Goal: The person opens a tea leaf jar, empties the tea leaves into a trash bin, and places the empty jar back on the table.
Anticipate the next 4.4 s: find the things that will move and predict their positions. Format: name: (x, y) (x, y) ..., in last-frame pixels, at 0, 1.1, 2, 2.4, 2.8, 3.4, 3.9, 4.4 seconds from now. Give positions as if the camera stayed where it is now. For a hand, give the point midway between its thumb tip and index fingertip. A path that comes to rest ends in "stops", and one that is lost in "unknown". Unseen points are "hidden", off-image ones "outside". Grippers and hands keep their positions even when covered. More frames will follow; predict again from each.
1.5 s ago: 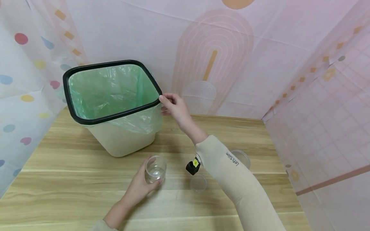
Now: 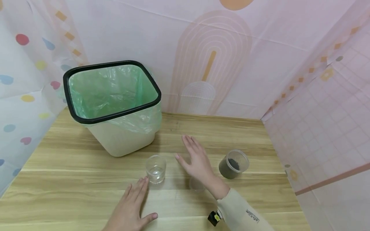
left hand: (146, 195) (176, 186) (193, 177) (199, 170) (206, 168) (211, 166) (218, 164) (220, 165)
right hand: (171, 145) (196, 153) (222, 154) (226, 156) (229, 157) stops

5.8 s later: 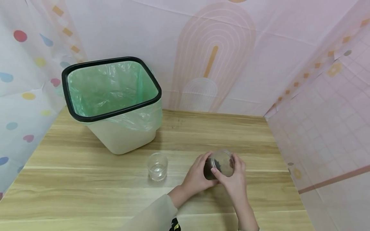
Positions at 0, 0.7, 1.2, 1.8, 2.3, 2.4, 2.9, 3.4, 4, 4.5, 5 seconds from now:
clear plastic jar of tea leaves: hidden (207, 170) (205, 173) (203, 171) (203, 172) (203, 172) (203, 173) (203, 173) (203, 176) (203, 173) (202, 177)
clear screw-on jar lid: hidden (218, 168) (216, 171) (213, 169) (212, 170) (212, 170) (213, 171) (213, 171) (213, 174) (212, 171) (212, 176)

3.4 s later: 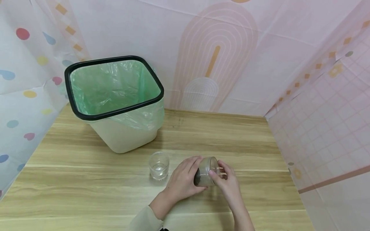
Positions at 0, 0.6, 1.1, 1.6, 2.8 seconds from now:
right hand: (205, 165) (205, 169) (207, 167) (203, 172) (203, 174)

